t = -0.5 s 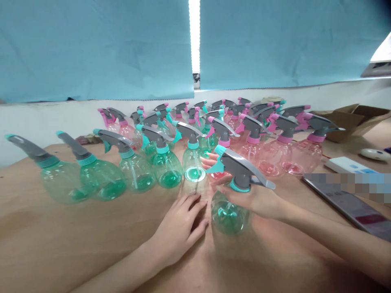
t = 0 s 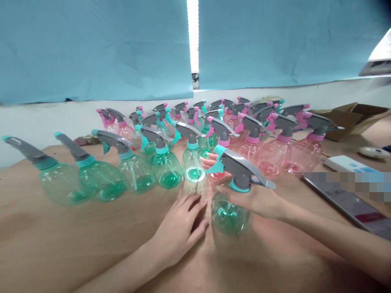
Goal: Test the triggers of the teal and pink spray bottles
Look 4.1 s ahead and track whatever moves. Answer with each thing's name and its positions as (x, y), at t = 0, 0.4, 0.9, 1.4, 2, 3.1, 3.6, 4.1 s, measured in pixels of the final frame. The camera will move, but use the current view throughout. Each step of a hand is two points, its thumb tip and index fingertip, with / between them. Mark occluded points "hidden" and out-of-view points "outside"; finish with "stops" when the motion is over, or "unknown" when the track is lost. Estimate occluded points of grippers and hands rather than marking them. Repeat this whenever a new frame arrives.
teal spray bottle with grey head: (233, 198) (232, 198) (233, 198) (233, 197) (233, 197) (198, 215) (41, 274) outside
left hand: (206, 220)/(209, 204) (205, 220)/(209, 203) (205, 221)/(209, 204) (206, 220)/(209, 204) (206, 220)/(210, 203) (210, 253)/(197, 200) outside/(66, 235) (1, 244)/outside
right hand: (219, 190)/(206, 177) (220, 191)/(212, 186) (222, 190)/(217, 192) (223, 191)/(216, 187) (224, 190)/(218, 189) (178, 208)/(171, 191) outside (17, 214)/(56, 176)

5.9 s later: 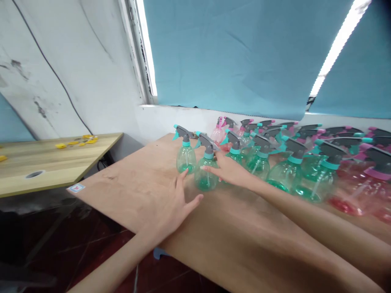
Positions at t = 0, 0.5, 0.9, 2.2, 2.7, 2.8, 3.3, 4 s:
teal spray bottle with grey head: (207, 166) (264, 203) (364, 229) outside outside outside stops
left hand: (199, 194)/(188, 171) (276, 236)/(258, 192) (387, 282)/(345, 203) outside/(355, 213) outside/(357, 214) outside/(357, 214) outside/(356, 217) outside/(358, 215)
right hand: (202, 168)/(209, 157) (277, 221)/(264, 193) (360, 211)/(350, 192) outside outside/(378, 176) outside/(380, 175) outside/(389, 176) outside/(387, 178)

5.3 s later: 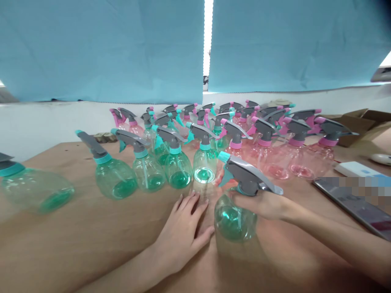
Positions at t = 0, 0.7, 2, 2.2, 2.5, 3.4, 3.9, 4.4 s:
right hand: (230, 193)/(228, 188) (223, 190)/(211, 167) (223, 191)/(208, 163) (222, 191)/(206, 164) (222, 191)/(207, 164) (229, 193)/(224, 188) (226, 192)/(212, 177) (224, 188)/(212, 164)

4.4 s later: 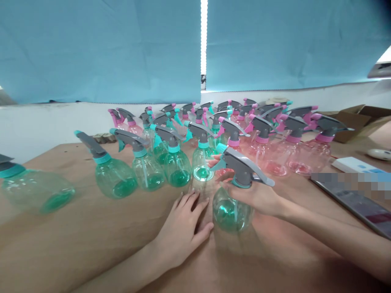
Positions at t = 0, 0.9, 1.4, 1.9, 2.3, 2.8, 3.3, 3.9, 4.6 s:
right hand: (222, 185)/(210, 162) (221, 185)/(210, 162) (223, 186)/(213, 168) (225, 187)/(220, 178) (227, 188)/(214, 174) (230, 190)/(229, 193) (225, 185)/(210, 162) (220, 183)/(207, 160) (217, 184)/(205, 160)

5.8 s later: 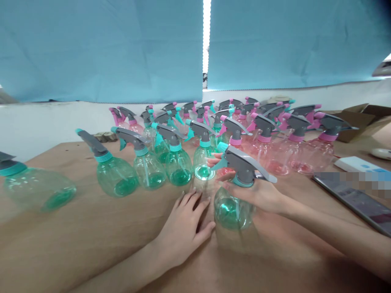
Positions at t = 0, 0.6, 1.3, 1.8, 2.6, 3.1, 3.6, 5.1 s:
teal spray bottle with grey head: (236, 195) (236, 194) (235, 194) (235, 193) (233, 195) (182, 215) (71, 251) (75, 185)
teal spray bottle with grey head: (114, 169) (114, 169) (114, 169) (114, 169) (114, 169) (114, 169) (114, 169) (110, 178)
left hand: (212, 224)/(211, 202) (212, 224)/(211, 201) (212, 224)/(211, 201) (212, 223)/(211, 201) (213, 226)/(211, 201) (188, 252)/(177, 203) (90, 270)/(68, 221) (83, 191)/(67, 176)
right hand: (222, 183)/(208, 163) (227, 185)/(223, 180) (223, 185)/(211, 169) (221, 185)/(209, 156) (219, 185)/(206, 163) (160, 205)/(155, 190) (26, 248)/(34, 232) (91, 186)/(111, 166)

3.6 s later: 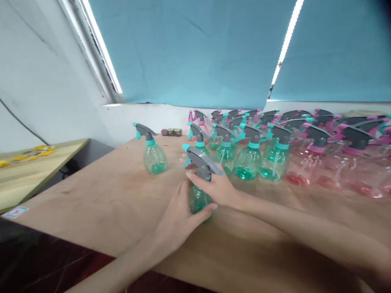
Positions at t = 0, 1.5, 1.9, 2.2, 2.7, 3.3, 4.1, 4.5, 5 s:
teal spray bottle with grey head: (201, 187) (175, 154) (175, 153) (175, 149) stops
teal spray bottle with grey head: (200, 142) (198, 154) (198, 156) (199, 162) (238, 199) (337, 201) (332, 184) (336, 182) (331, 183)
left hand: (213, 202)/(199, 169) (181, 159)/(172, 148) (181, 158)/(169, 146) (179, 166)/(169, 152) (245, 222)/(234, 185) (359, 237)/(326, 183) (295, 212)/(292, 187) (294, 210)/(292, 189) (296, 211)/(290, 193)
right hand: (188, 175)/(187, 169) (192, 156)/(198, 146) (191, 157)/(199, 148) (193, 166)/(201, 154) (240, 209)/(241, 188) (322, 184)/(308, 167) (321, 172)/(303, 156) (327, 171)/(307, 156) (322, 174)/(306, 164)

